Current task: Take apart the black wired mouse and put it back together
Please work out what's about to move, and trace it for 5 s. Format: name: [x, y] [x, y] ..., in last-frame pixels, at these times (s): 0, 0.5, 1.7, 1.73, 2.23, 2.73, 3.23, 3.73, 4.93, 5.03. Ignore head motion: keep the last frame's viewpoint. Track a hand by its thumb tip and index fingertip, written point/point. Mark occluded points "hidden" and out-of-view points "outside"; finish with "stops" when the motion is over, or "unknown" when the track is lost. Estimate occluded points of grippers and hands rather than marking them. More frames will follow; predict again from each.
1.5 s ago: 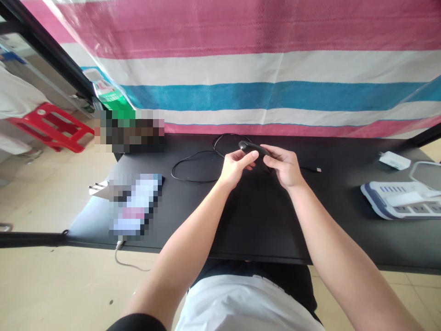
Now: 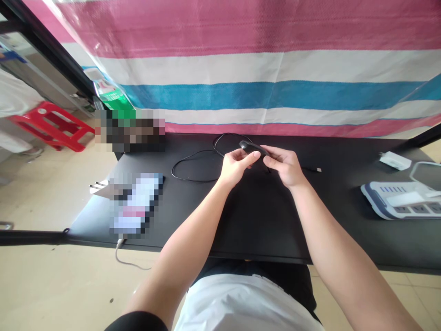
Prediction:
black mouse top cover: [257, 150] [262, 149] [285, 138] [285, 138] [283, 139] [297, 137] [286, 147] stops
black mouse base: [255, 157] [249, 154] [243, 153] [243, 153] [244, 154] [244, 155] [245, 156] [247, 157] [256, 157] [258, 156]
mouse circuit board with cable: hidden hidden [237, 148] [237, 148] [238, 148] hidden hidden hidden [255, 156] [256, 155]
left hand: [260, 152]/[255, 156] [249, 144]/[245, 156] [245, 145]/[235, 143] [245, 146]/[236, 143] [246, 147]/[237, 144] [240, 151]/[234, 147] [242, 155]/[236, 151] [243, 155]/[238, 151] [252, 160]/[250, 154] [253, 159]/[251, 158]
right hand: [261, 158]/[259, 147] [266, 152]/[262, 146] [297, 134]/[291, 142] [296, 134]/[290, 142] [295, 133]/[291, 143] [307, 140]/[306, 141] [298, 143]/[300, 145] [304, 148]/[316, 139] [251, 166]/[256, 149] [252, 165]/[258, 149]

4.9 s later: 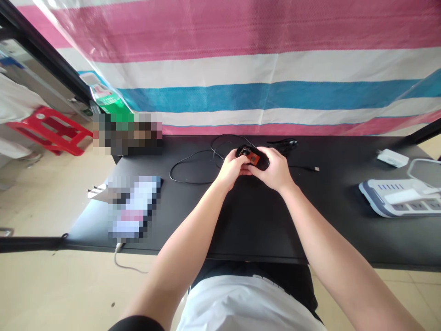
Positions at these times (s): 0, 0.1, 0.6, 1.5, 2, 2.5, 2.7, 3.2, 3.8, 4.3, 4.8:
black mouse base: [254, 158] [256, 157] [256, 159] [250, 162] [251, 161] [259, 153] [259, 150] [242, 158] [246, 172] stops
mouse circuit board with cable: [252, 157] [253, 157] [253, 158] [247, 161] [248, 160] [257, 152] [256, 147] [240, 153] [247, 166] stops
left hand: [249, 161]/[248, 155] [250, 160]/[249, 159] [243, 157]/[243, 155] [241, 173]/[245, 152] [242, 171]/[243, 147] [236, 161]/[234, 140] [245, 158]/[245, 157] [245, 156]/[242, 152] [252, 170]/[251, 167] [251, 173]/[249, 171] [252, 172]/[249, 171]
right hand: [248, 167]/[254, 150] [250, 166]/[255, 150] [249, 168]/[255, 151] [248, 172]/[251, 151] [248, 172]/[254, 152] [254, 159]/[262, 154] [255, 154]/[263, 153] [237, 174]/[248, 160] [255, 154]/[254, 157] [255, 159]/[257, 158] [257, 159]/[257, 158]

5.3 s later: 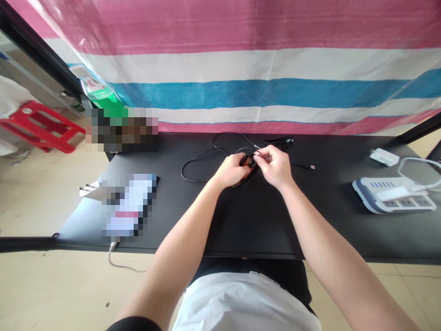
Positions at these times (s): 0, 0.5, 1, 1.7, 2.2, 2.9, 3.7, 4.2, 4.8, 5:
black mouse base: [244, 173] [244, 172] [242, 163] [243, 157] [239, 153] [241, 155] [253, 158] [252, 162] [259, 178] [261, 183]
mouse circuit board with cable: [247, 164] [247, 163] [243, 157] [243, 156] [240, 154] [239, 154] [249, 156] [247, 160] [260, 155] [261, 155]
left hand: [249, 170]/[246, 169] [252, 170]/[251, 166] [246, 160]/[245, 157] [238, 161]/[242, 159] [241, 159]/[236, 140] [246, 159]/[238, 145] [256, 170]/[249, 149] [253, 177]/[248, 157] [250, 190]/[248, 169] [250, 196]/[248, 173]
right hand: [255, 157]/[256, 158] [256, 155]/[258, 156] [258, 153]/[260, 154] [252, 153]/[257, 155] [250, 159]/[252, 157] [248, 162]/[240, 155] [250, 159]/[250, 160] [249, 164]/[249, 165] [257, 154]/[257, 156] [259, 152]/[258, 155]

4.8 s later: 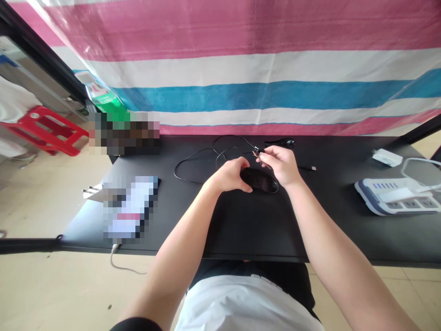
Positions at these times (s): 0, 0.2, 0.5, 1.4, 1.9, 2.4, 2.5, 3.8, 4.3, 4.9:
mouse circuit board with cable: [260, 156] [261, 157] [260, 157] [254, 159] [252, 156] [253, 152] [256, 150] [248, 155] [247, 154] [251, 154]
left hand: [251, 192]/[248, 171] [251, 197]/[249, 175] [258, 195]/[252, 172] [250, 152]/[251, 155] [244, 148]/[245, 149] [243, 143]/[245, 152] [243, 144]/[246, 152] [241, 147]/[242, 145] [237, 143]/[240, 145] [246, 150]/[242, 153]
right hand: [257, 155]/[257, 158] [259, 154]/[258, 157] [257, 154]/[257, 157] [248, 164]/[249, 154] [248, 160]/[249, 156] [257, 149]/[258, 154] [260, 148]/[261, 152] [247, 165]/[251, 149] [251, 162]/[252, 147] [254, 157]/[255, 152]

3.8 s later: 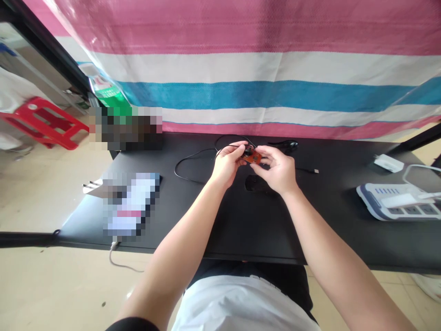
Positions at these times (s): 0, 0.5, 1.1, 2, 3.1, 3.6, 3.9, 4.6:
left hand: [246, 146]/[247, 144] [243, 142]/[245, 144] [252, 150]/[246, 152] [255, 149]/[249, 150] [256, 150]/[252, 150] [248, 150]/[252, 148] [247, 152]/[251, 150] [243, 148]/[247, 149]
right hand: [252, 165]/[255, 149] [255, 162]/[257, 147] [259, 157]/[260, 152] [257, 160]/[257, 154] stops

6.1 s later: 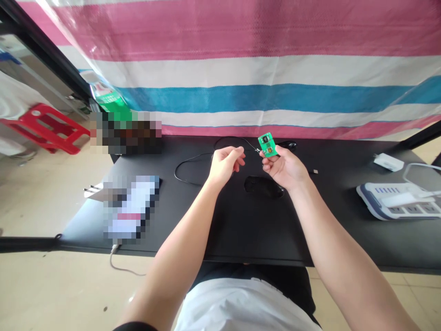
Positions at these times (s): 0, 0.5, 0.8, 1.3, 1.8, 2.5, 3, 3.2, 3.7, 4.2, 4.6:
black mouse base: [263, 187] [263, 187] [265, 186] [262, 178] [252, 159] [251, 160] [254, 159] [253, 157] [250, 159] [242, 158] [238, 157]
mouse circuit board with cable: [267, 145] [277, 141] [276, 140] [273, 142] [267, 144] [264, 145] [266, 144] [267, 144] [265, 144] [269, 143] [261, 147]
left hand: [244, 147]/[242, 159] [265, 197]/[256, 159] [254, 202]/[253, 174] [261, 192]/[260, 168] [259, 165]/[253, 153] [250, 159]/[242, 151] [251, 163]/[247, 147] [252, 161]/[247, 143] [262, 158]/[245, 141] [241, 159]/[246, 147] [234, 142]/[239, 144]
right hand: [273, 146]/[267, 148] [279, 147]/[271, 145] [278, 147]/[273, 143] [274, 146]/[275, 143] [270, 150]/[271, 144] [266, 151]/[268, 147] [268, 150]/[270, 146] [269, 149]/[271, 146] [268, 151]/[267, 146] [268, 149]/[271, 143] [261, 154]/[262, 148]

